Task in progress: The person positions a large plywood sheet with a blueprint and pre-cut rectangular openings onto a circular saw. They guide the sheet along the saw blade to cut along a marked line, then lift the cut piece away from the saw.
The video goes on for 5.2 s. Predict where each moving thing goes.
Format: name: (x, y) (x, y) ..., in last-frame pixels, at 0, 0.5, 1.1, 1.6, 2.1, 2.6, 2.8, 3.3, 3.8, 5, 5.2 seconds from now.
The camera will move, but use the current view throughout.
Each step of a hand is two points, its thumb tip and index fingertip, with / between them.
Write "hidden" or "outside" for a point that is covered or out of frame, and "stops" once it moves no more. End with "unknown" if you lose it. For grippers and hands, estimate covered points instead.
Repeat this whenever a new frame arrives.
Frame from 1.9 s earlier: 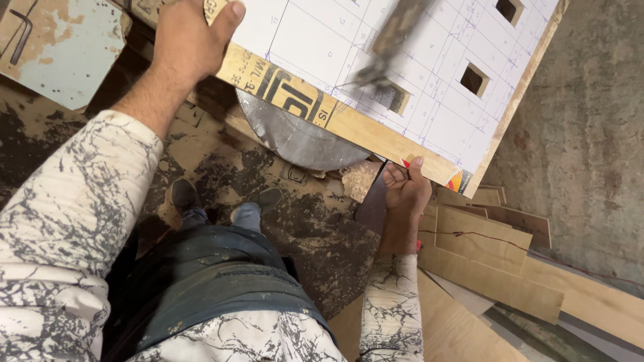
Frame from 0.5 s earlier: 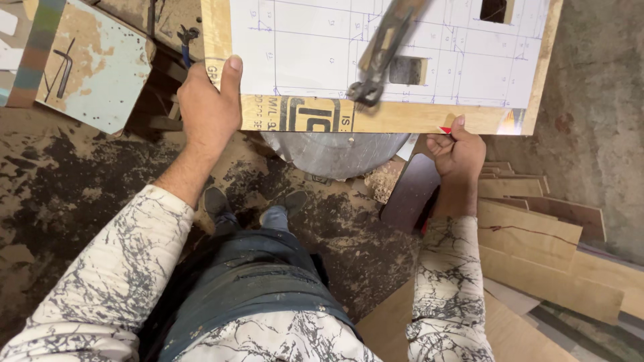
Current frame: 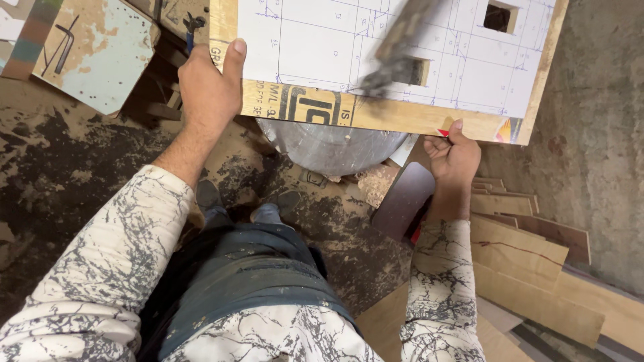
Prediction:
large plywood sheet with paper blueprint: (382, 60) (385, 52) (364, 46) (332, 35) (303, 22) outside outside outside outside stops
left hand: (240, 46)/(223, 62) (239, 49)/(224, 65) (243, 29)/(235, 19) outside (222, 11)/(222, 6) (220, 98)/(219, 87) (124, 55)/(140, 49) outside (73, 20)/outside (72, 32)/outside (78, 32)/outside
right hand: (461, 120)/(449, 118) (374, 141)/(416, 132) (319, 121)/(395, 114) (326, 120)/(401, 109) (339, 124)/(403, 95) (360, 125)/(383, 95) (367, 125)/(388, 91) (374, 128)/(393, 99) (373, 131)/(391, 102) (373, 123)/(387, 96) (373, 121)/(388, 96)

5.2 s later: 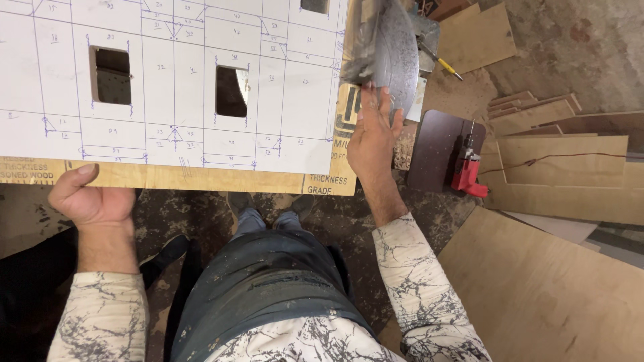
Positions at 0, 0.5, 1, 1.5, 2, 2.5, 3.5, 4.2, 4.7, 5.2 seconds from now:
large plywood sheet with paper blueprint: (173, 85) (175, 87) (181, 91) (182, 99) (183, 89) (183, 86) (181, 88) (172, 79) (178, 72) (179, 82)
paper-faced plywood strip with two rectangular holes: hidden hidden hidden hidden hidden hidden hidden (185, 84) (183, 83) (147, 89)
left hand: (97, 167)/(77, 118) (96, 166)/(80, 120) (100, 161)/(79, 116) (97, 169)/(75, 121) (99, 166)/(80, 118) (102, 166)/(80, 118) (113, 166)/(89, 120) (37, 197)/(63, 136) (82, 100)/(107, 71) (6, 107)/(33, 80)
right hand: (361, 117)/(366, 88) (361, 117)/(365, 90) (363, 117)/(367, 88) (363, 117)/(366, 88) (366, 112)/(362, 103) (367, 112)/(361, 102) (369, 110)/(365, 109) (371, 108)/(369, 94) (376, 106)/(378, 98) (375, 105)/(378, 87)

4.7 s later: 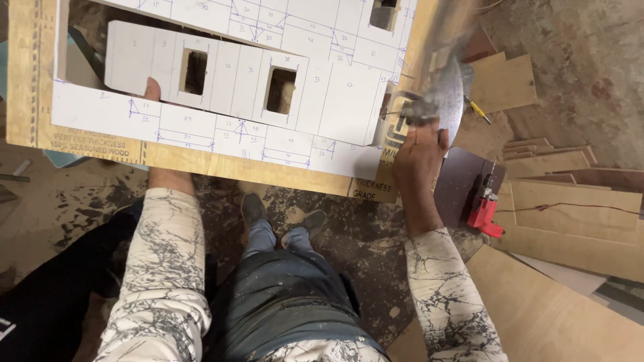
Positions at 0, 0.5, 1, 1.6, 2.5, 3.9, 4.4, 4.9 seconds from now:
large plywood sheet with paper blueprint: (231, 70) (230, 79) (226, 74) (228, 74) (255, 56) (260, 79) (286, 121) (292, 106)
paper-faced plywood strip with two rectangular holes: (240, 80) (201, 81) (168, 81) (98, 127) (231, 200) (135, 208) (132, 210) (257, 223)
left hand: (149, 81)/(173, 59) (76, 77)/(102, 58) (40, 89)/(64, 72) outside/(12, 157) (195, 207)/(182, 198) (86, 151)/(91, 142) (128, 154)/(119, 139) (240, 163)/(240, 161)
right hand: (413, 128)/(414, 121) (412, 127)/(416, 111) (411, 123)/(412, 108) (416, 121)/(415, 110) (414, 120)/(415, 100) (431, 136)/(434, 111) (460, 135)/(463, 112) (464, 122)/(471, 104)

